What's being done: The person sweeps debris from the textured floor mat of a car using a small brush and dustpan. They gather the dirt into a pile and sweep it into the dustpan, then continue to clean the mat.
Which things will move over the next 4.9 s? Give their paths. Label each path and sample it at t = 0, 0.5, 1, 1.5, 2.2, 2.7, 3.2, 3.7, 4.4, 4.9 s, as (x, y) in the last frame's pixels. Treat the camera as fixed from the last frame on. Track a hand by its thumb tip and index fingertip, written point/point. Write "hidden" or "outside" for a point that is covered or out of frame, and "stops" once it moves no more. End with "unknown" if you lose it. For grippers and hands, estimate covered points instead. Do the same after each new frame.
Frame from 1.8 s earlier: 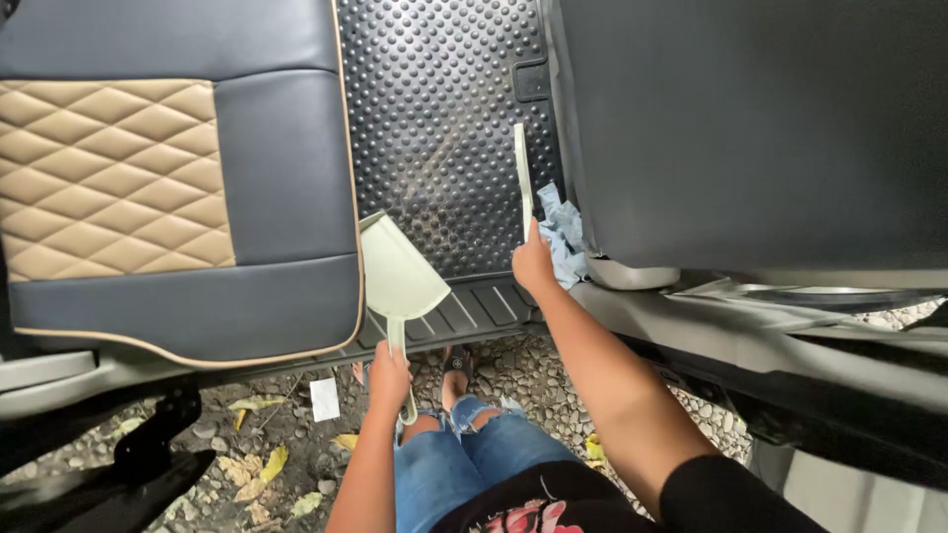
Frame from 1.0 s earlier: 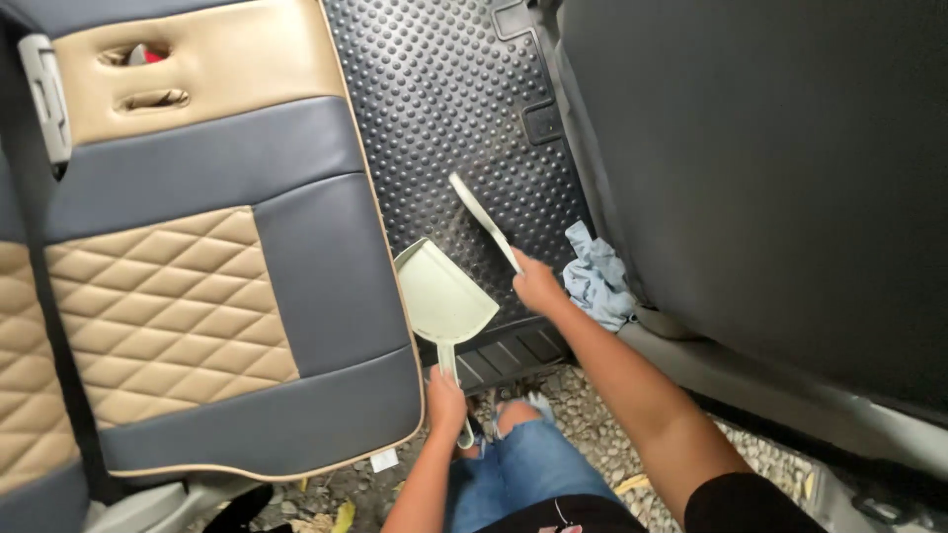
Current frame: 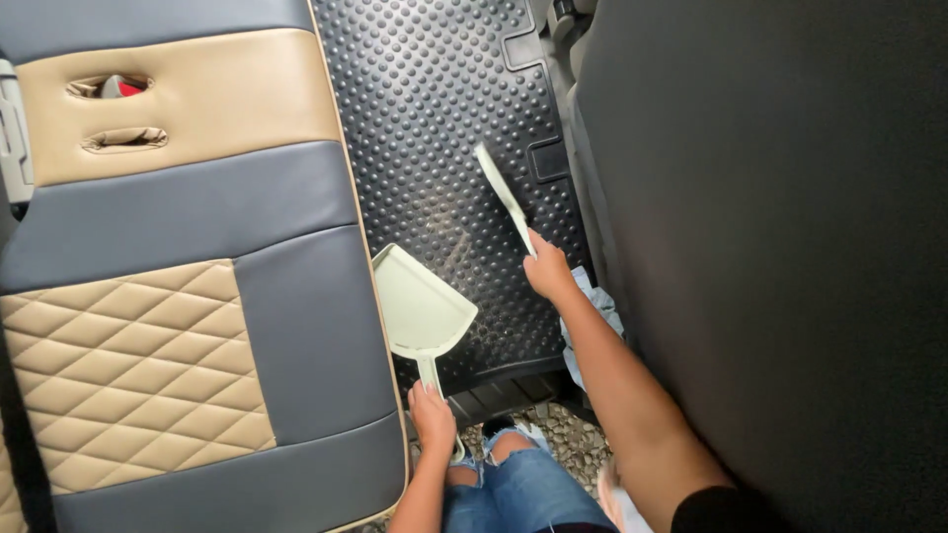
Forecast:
pale green hand brush: (508, 200) (482, 193) (490, 232) (535, 214) (506, 198) (506, 203) (487, 189) (527, 217) (499, 248) (525, 198)
left hand: (428, 383)/(427, 380) (420, 387)/(417, 382) (425, 388)/(421, 381) (421, 387)/(409, 379) (448, 363)/(455, 353) (411, 284)/(399, 287) (408, 244)/(397, 248) (407, 237)/(393, 242) (413, 248)/(410, 236) (414, 247)/(407, 242)
right hand: (532, 256)/(527, 228) (514, 251)/(503, 223) (520, 296)/(515, 266) (549, 278)/(552, 248) (526, 264)/(527, 237) (517, 268)/(519, 239) (509, 250)/(506, 220) (537, 287)/(540, 260) (525, 319)/(523, 287) (564, 272)/(560, 239)

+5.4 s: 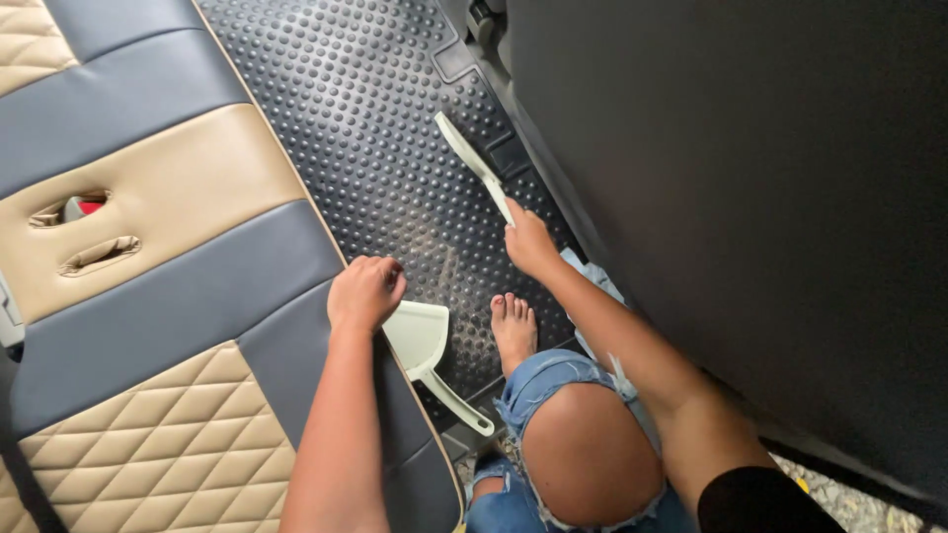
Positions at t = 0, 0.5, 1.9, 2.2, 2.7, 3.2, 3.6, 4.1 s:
pale green hand brush: (478, 166) (434, 163) (378, 86) (422, 12) (386, 42) outside outside outside
left hand: (401, 277)/(395, 274) (399, 272)/(396, 273) (379, 193)/(384, 189) (374, 188)/(380, 185) (371, 107)/(374, 98) (376, 136)/(372, 126) stops
right hand: (509, 224)/(506, 197) (478, 212)/(469, 190) (420, 130)/(412, 114) (445, 73)/(446, 56) (423, 84)/(415, 70) (411, 47)/(406, 29) outside outside

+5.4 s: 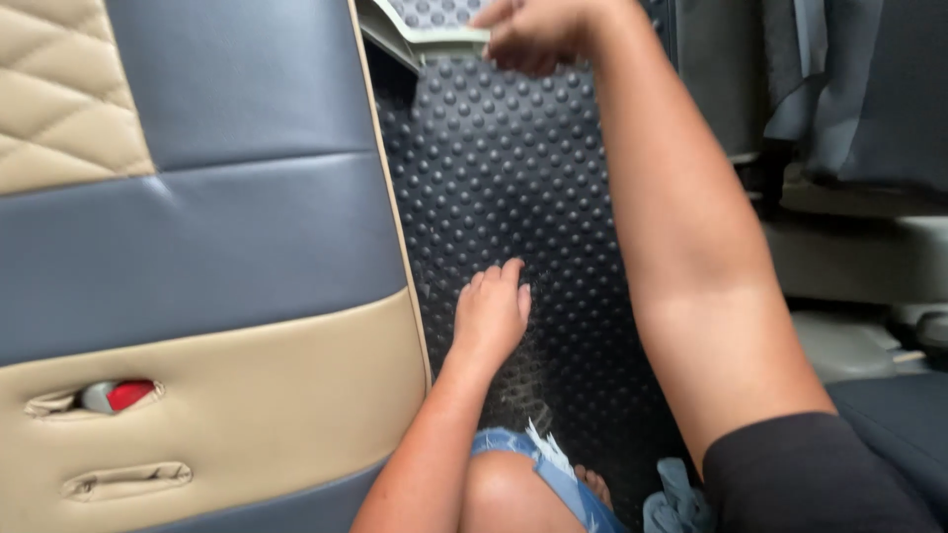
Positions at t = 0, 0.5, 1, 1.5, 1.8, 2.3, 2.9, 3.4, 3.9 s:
pale green hand brush: (407, 37) (400, 150) (496, 167) (511, 206) (582, 188) (647, 159) (661, 108) (585, 114) (532, 121)
left hand: (526, 291)/(517, 263) (508, 308)/(507, 311) (498, 314)/(492, 322) (494, 307)/(490, 307) (493, 308)/(488, 305) (498, 299)/(490, 302) (505, 298)/(494, 292) (541, 288)/(535, 226) (524, 296)/(514, 261)
right hand: (488, 58)/(479, 51) (448, 172)/(419, 156) (562, 235)/(544, 205) (580, 270)/(558, 235) (611, 273)/(612, 236) (635, 254)/(648, 219) (648, 187)/(661, 158) (609, 213)/(615, 176) (575, 206)/(571, 172)

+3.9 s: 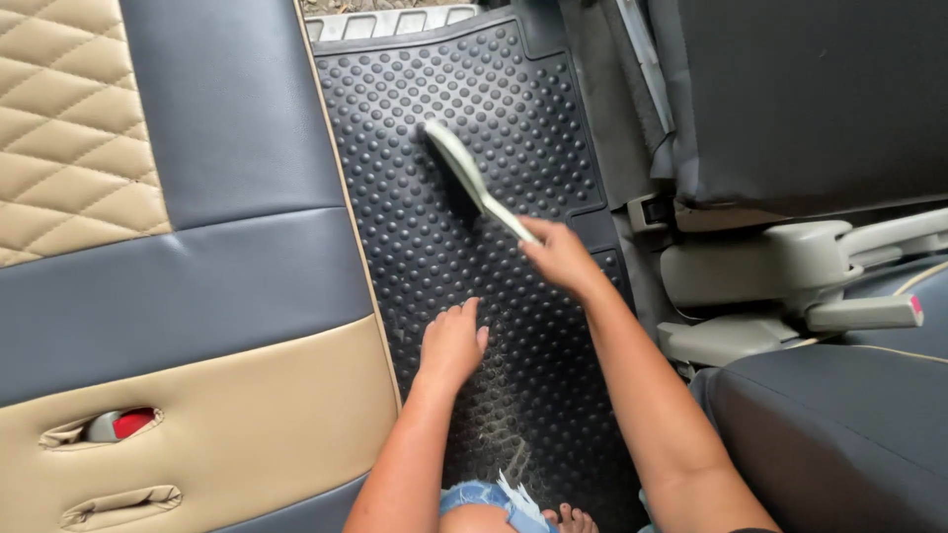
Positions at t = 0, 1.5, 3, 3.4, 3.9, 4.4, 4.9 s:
pale green hand brush: (474, 184) (416, 277) (424, 290) (410, 340) (446, 350) (451, 343) (530, 306)
left hand: (486, 332)/(475, 302) (468, 351)/(460, 350) (454, 444)/(443, 433) (459, 439)/(448, 427) (470, 433)/(456, 423) (462, 435)/(450, 424) (460, 437)/(448, 424)
right hand: (517, 247)/(511, 221) (482, 314)/(459, 292) (489, 345)/(470, 316) (472, 371)/(449, 347) (510, 405)/(493, 370) (541, 390)/(518, 360) (577, 387)/(568, 348)

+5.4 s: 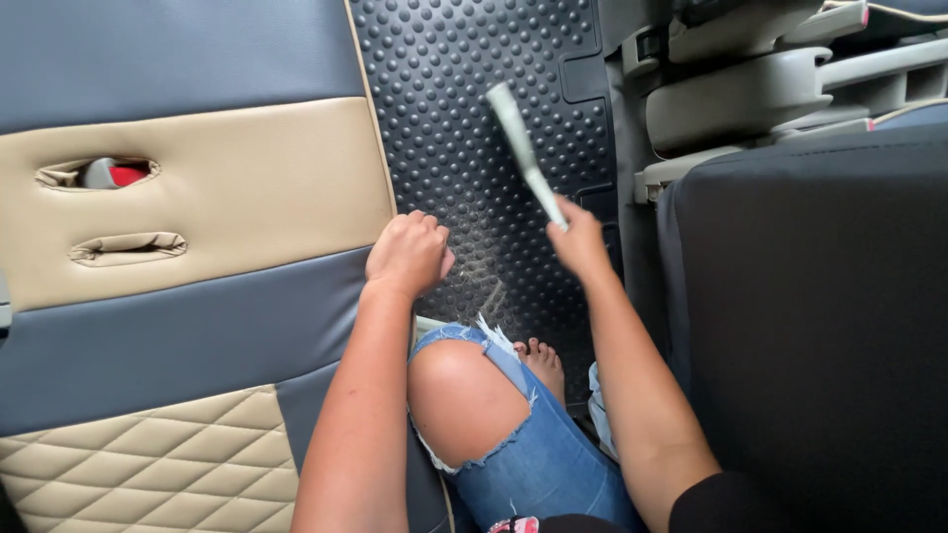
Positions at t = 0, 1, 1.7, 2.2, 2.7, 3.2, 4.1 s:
pale green hand brush: (524, 155) (507, 208) (533, 235) (529, 256) (610, 265) (580, 266) (561, 270)
right hand: (550, 223)/(551, 196) (542, 279)/(542, 250) (555, 306)/(556, 279) (547, 332)/(553, 301) (589, 332)/(601, 311) (590, 332)/(596, 306) (577, 335)/(581, 310)

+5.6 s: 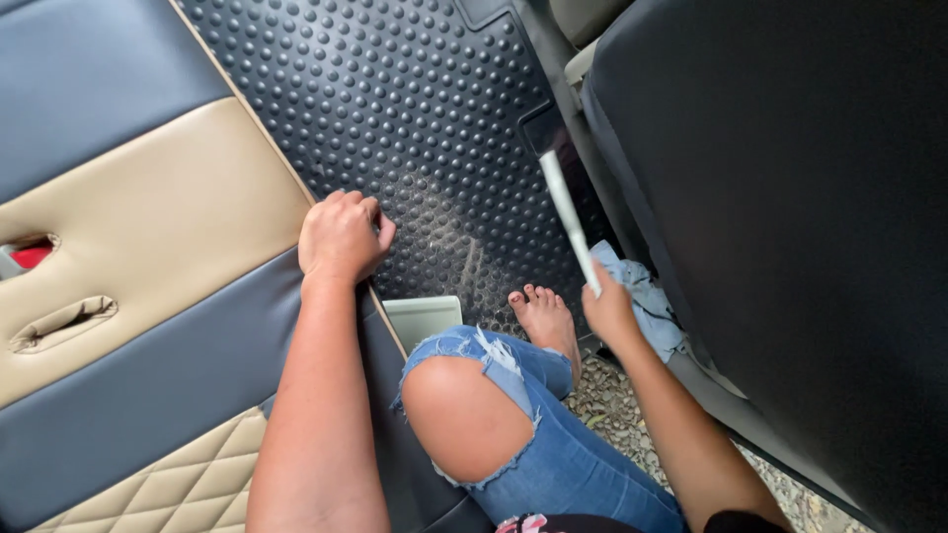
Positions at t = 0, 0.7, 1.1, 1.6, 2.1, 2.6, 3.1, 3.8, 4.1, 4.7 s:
pale green hand brush: (567, 218) (545, 238) (535, 233) (549, 216) (529, 260) (569, 239) (552, 249) (544, 247) (532, 254) (484, 203)
left hand: (380, 218)/(369, 220) (382, 214)/(367, 218) (389, 206)/(383, 212) (482, 340)/(484, 330) (495, 333)/(490, 331) (491, 338)/(488, 339) (485, 339)/(473, 335) (485, 342)/(469, 334) (485, 341)/(473, 336) (479, 339)/(464, 340)
right hand: (587, 284)/(591, 260) (575, 301)/(575, 272) (574, 291)/(568, 263) (579, 290)/(574, 253) (568, 317)/(558, 283) (589, 279)/(579, 252) (588, 310)/(583, 277) (576, 308)/(575, 273) (575, 300)/(566, 271) (556, 252)/(536, 214)

